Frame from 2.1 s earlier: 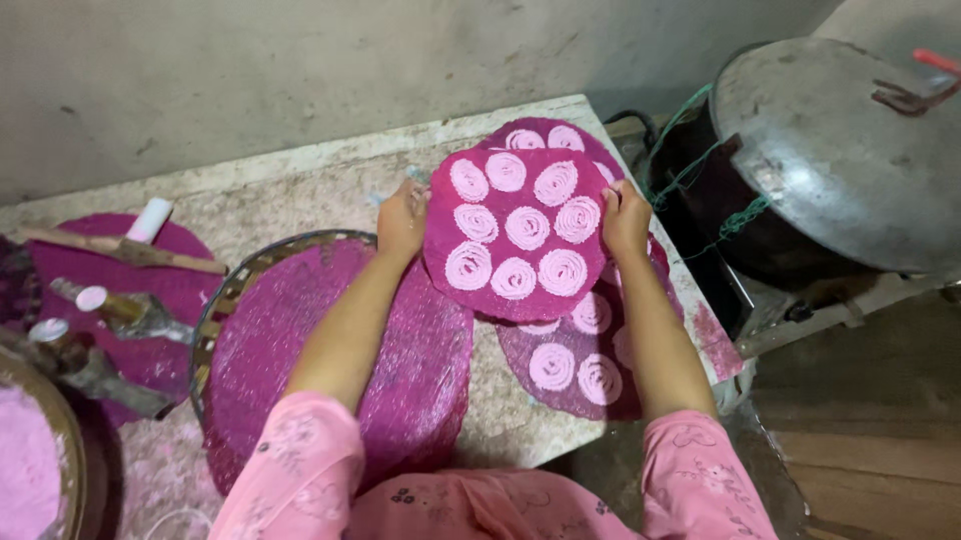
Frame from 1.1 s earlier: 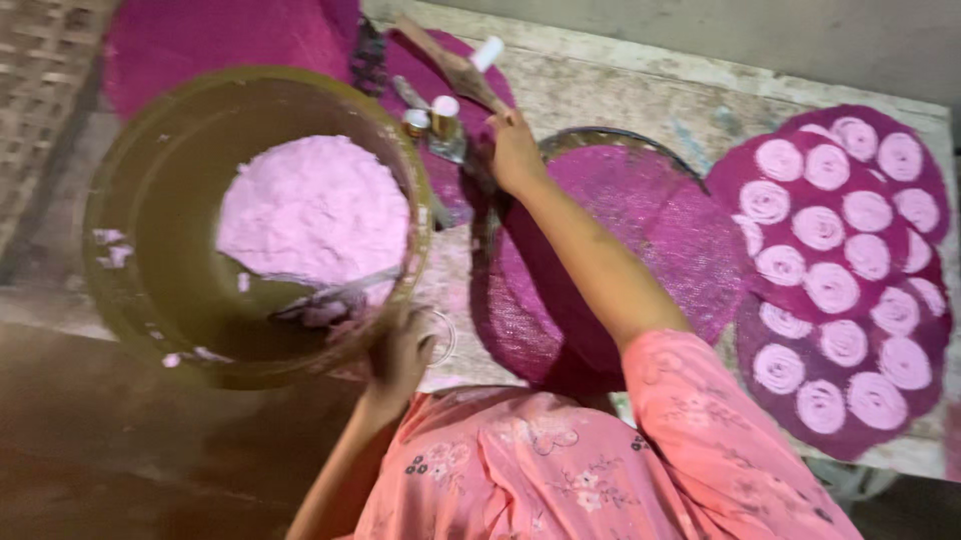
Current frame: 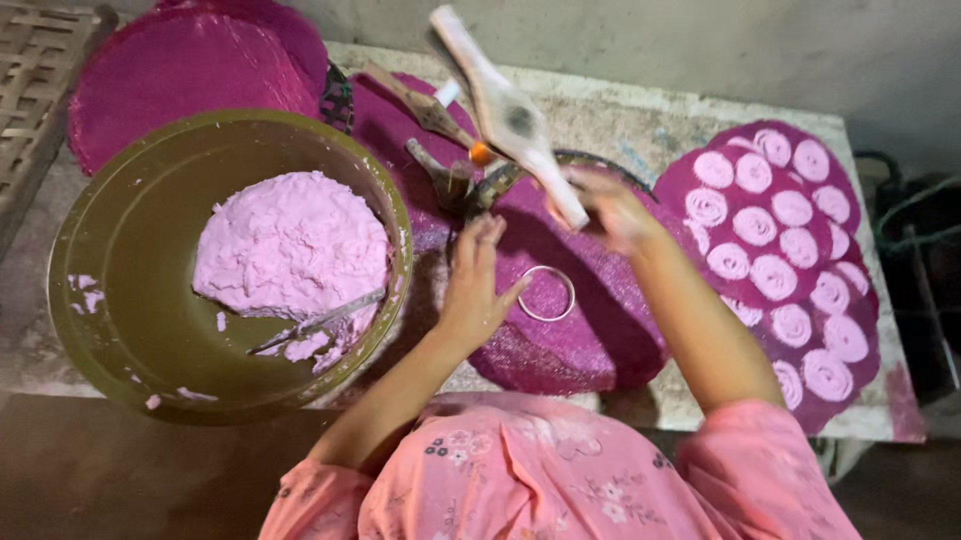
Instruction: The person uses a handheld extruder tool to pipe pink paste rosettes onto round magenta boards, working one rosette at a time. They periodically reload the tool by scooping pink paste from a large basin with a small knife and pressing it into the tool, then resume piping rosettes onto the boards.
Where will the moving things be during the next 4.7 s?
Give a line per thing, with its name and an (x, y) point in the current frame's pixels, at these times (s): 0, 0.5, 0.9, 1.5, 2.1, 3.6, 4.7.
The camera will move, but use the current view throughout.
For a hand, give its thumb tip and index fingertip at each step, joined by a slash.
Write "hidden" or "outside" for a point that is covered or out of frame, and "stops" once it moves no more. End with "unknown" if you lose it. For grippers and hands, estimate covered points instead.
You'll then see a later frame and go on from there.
wooden extruder with orange nozzle: (508, 123) (475, 375) (398, 432) (327, 286) (281, 274) (183, 325) (182, 323)
small metal knife: (318, 321) (318, 321) (318, 321) (318, 321) (318, 321) (390, 321) (347, 334)
left hand: (524, 275)/(497, 219) (506, 388)/(514, 368) (341, 423)/(364, 396) (307, 336)/(316, 318) (277, 307)/(271, 289) (171, 309)/(94, 279) (174, 308)/(101, 278)
right hand: (553, 183)/(530, 177) (551, 386)/(537, 319) (476, 436)/(487, 409) (337, 277)/(305, 211) (362, 269)/(320, 237) (433, 309)/(445, 309) (352, 333)/(367, 332)

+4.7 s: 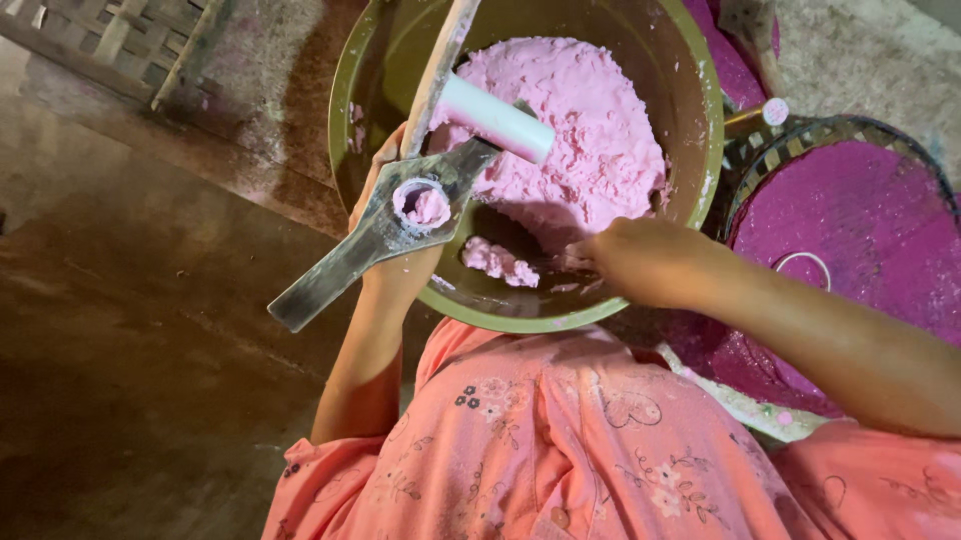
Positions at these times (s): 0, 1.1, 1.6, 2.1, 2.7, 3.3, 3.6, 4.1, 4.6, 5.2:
wooden extruder with orange nozzle: (425, 187) (522, 181) (493, 120) (510, 140) (491, 127) (486, 123) (536, 152) (526, 156) (474, 50) outside
small metal knife: (574, 258) (614, 191) (580, 175) (614, 178) (614, 112) (625, 140) (591, 183) (581, 183) (540, 174) (588, 169)
left hand: (461, 184)/(410, 125) (528, 196)/(531, 149) (500, 159)/(500, 138) (541, 179)/(545, 134) (513, 143)/(496, 80) (507, 139)/(491, 71) (558, 188)/(568, 134) (528, 176)/(546, 108) (497, 60)/(487, 26) (469, 65)/(464, 27)
right hand: (592, 264)/(595, 264) (658, 211)/(644, 209) (712, 206)/(669, 166) (704, 206)/(676, 190) (804, 200)/(761, 152) (794, 195)/(753, 151) (639, 200)/(622, 176) (646, 224)/(623, 186) (583, 217)/(571, 172) (626, 185)/(630, 111)

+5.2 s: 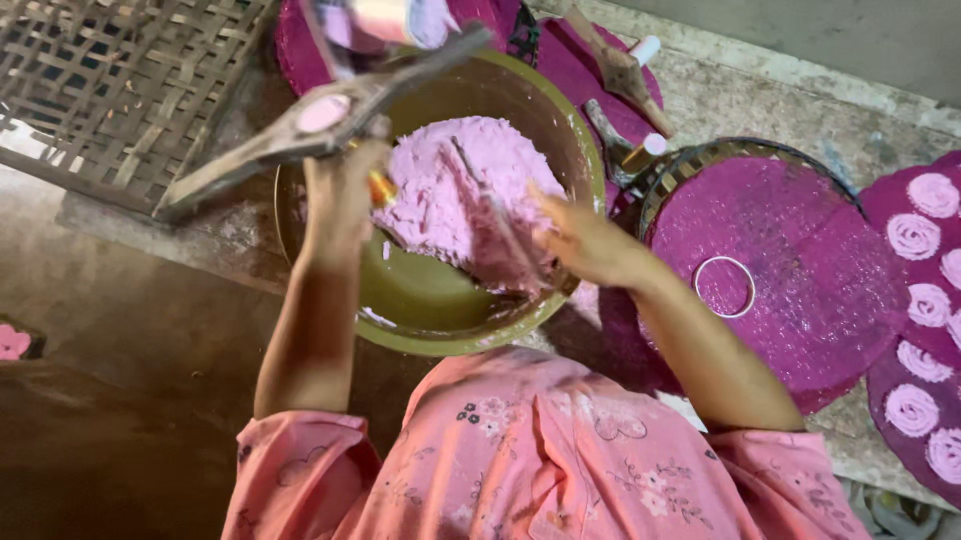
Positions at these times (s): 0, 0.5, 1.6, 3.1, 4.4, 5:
wooden extruder with orange nozzle: (330, 105) (753, 322) (838, 348) (828, 285) (876, 270) (866, 265)
left hand: (380, 146)/(373, 119) (710, 355)/(714, 316) (752, 252)/(819, 214) (740, 198)/(769, 166) (759, 150)/(803, 141) (744, 147)/(779, 139)
right hand: (532, 219)/(521, 161) (928, 341)/outside outside/(874, 382) (923, 332)/(838, 339) outside/(914, 363) outside/(905, 342)

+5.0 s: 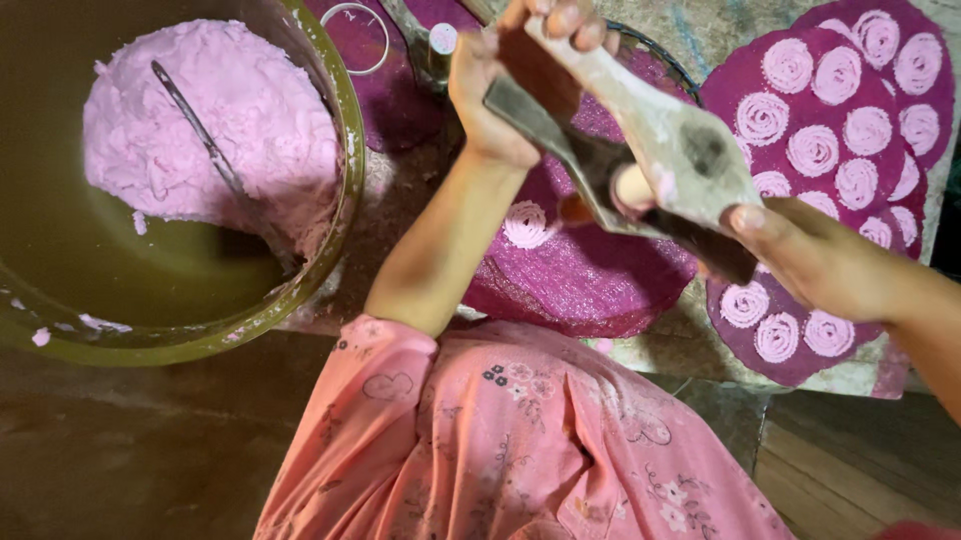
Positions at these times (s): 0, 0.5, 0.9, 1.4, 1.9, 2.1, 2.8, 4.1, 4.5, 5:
wooden extruder with orange nozzle: (646, 175) (624, 199) (571, 152) (569, 145) (634, 171) (655, 204) (712, 223) (566, 155) (569, 129) (571, 119)
left hand: (487, 34)/(523, 20) (478, 60)/(526, 50) outside (501, 175)/(500, 134) (492, 248)/(495, 228) (499, 252)/(502, 234) (510, 247)/(497, 234) (410, 19)/(452, 33) outside/(443, 1) outside
right hand: (752, 215)/(710, 245) (722, 238)/(692, 296) (651, 196)/(635, 235) (650, 200)/(609, 206) (730, 251)/(645, 226) (737, 290)/(658, 230) (786, 320)/(716, 235) (633, 187)/(633, 239) (640, 164)/(642, 201) (648, 160)/(640, 200)

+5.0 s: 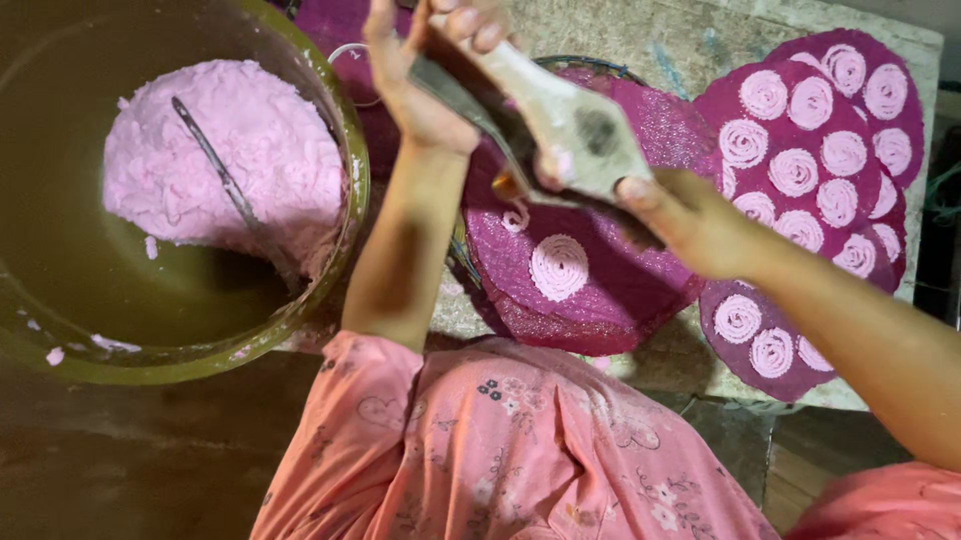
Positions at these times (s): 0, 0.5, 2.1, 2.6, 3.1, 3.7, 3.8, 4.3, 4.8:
wooden extruder with orange nozzle: (562, 147) (568, 135) (518, 156) (601, 113) (564, 156) (730, 194) (747, 195) (788, 222) (805, 238)
left hand: outside/(437, 17) outside/(448, 11) (354, 16)/(399, 35) unknown
right hand: (635, 184)/(630, 221) (634, 170)/(646, 217) (587, 189)/(595, 230) (685, 156)/(660, 210) (663, 202)/(635, 238) (800, 274)/(718, 236) (814, 282)/(740, 232) (844, 305)/(769, 250) (854, 321)/(788, 264)

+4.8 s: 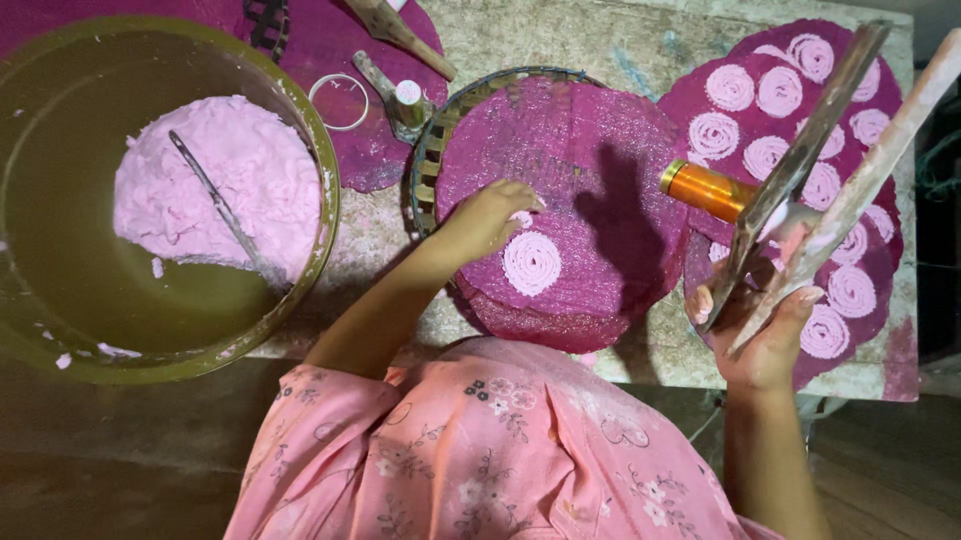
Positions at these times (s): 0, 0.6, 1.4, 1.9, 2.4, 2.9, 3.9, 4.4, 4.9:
wooden extruder with orange nozzle: (773, 218) (625, 171) (517, 165) (519, 153) (532, 150) (538, 166) (495, 140) (499, 129) (506, 93)
left hand: (529, 222)/(546, 205) (356, 135)/(370, 80) (375, 81)/(414, 104) (367, 59)/(411, 81) (387, 62)/(426, 81) (401, 78)/(435, 97) (367, 34)/(401, 60) (357, 14)/(391, 41) outside/(377, 0)
right hand: (829, 295)/(763, 246) (705, 219)/(631, 227) (569, 180)/(583, 191) (579, 167)/(590, 186) (590, 164)/(604, 193) (598, 181)/(609, 200) (549, 159)/(556, 164) (562, 149)/(571, 159) (570, 118)/(582, 142)

